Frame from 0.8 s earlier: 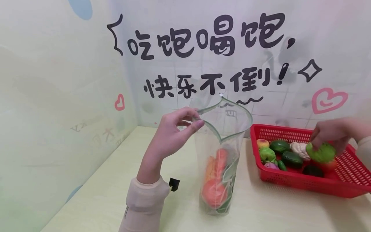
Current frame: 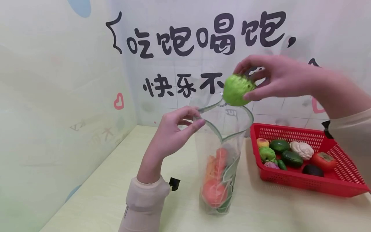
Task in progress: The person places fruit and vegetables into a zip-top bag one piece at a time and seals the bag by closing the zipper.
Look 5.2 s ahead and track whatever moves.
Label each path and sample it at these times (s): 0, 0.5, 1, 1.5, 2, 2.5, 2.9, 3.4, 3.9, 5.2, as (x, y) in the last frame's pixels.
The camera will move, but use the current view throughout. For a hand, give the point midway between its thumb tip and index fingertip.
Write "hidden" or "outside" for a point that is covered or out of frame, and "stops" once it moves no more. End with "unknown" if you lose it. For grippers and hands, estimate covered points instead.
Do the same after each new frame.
crinkled green lettuce: (238, 90) (219, 126) (211, 167) stops
light green cabbage: (267, 154) (267, 154) (267, 154) (267, 154) (267, 154) (266, 152) (266, 153) (266, 152) (266, 134) (254, 111)
left hand: (198, 121) (198, 122) (197, 122) (197, 122) (197, 122) (197, 122) (197, 122) (197, 122) (197, 122) (204, 125)
right hand: (234, 89) (215, 117) (243, 98) (260, 133) (260, 154) (258, 157) (258, 156) (257, 157) (258, 135) (251, 113)

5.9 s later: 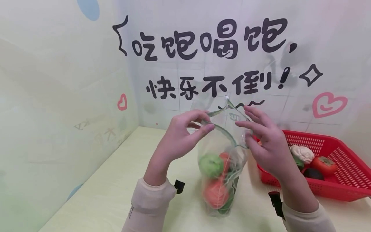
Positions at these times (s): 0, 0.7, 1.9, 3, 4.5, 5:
clear zip-top bag: (223, 157) (224, 155) (229, 160) stops
black avocado: (314, 174) (314, 174) (314, 174) (314, 174) (314, 174) (304, 142)
left hand: (207, 127) (205, 124) (199, 119) (201, 123) stops
right hand: (236, 128) (244, 123) (254, 122) (255, 126) unknown

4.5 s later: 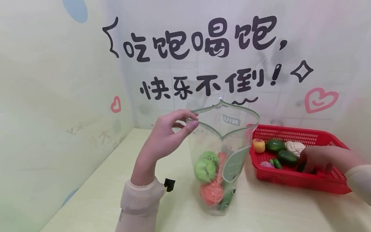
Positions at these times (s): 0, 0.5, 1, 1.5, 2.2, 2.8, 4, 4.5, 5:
black avocado: (307, 168) (296, 136) (285, 108) (275, 81) (225, 186) stops
dark green avocado: (288, 158) (288, 158) (288, 158) (288, 158) (288, 158) (288, 158) hidden (287, 158) (273, 159)

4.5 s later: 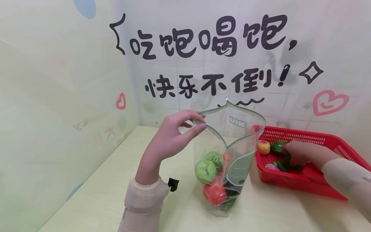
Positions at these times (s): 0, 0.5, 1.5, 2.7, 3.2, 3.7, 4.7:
dark green avocado: (294, 161) (279, 161) (234, 162) stops
dark green avocado: (279, 148) (279, 148) (279, 148) (279, 148) (278, 145) (278, 142) (221, 156)

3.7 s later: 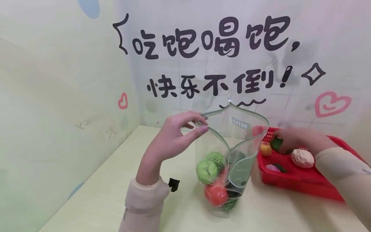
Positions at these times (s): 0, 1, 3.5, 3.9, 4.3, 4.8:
dark green avocado: (280, 143) (225, 157) stops
pair of green chili peppers: (280, 168) (280, 168) (280, 160) (283, 125) (290, 121) (254, 119)
right hand: (268, 143) (225, 119) (280, 163) (281, 133) (303, 121) (271, 121)

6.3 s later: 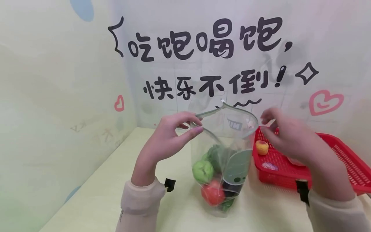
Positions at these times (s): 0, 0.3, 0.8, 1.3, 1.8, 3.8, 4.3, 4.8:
purple onion: (270, 167) (270, 167) (267, 146) (264, 122) (260, 92) (221, 180) stops
white garlic bulb: (296, 161) (296, 161) (296, 161) (296, 161) (296, 161) (296, 161) (291, 152) (289, 146)

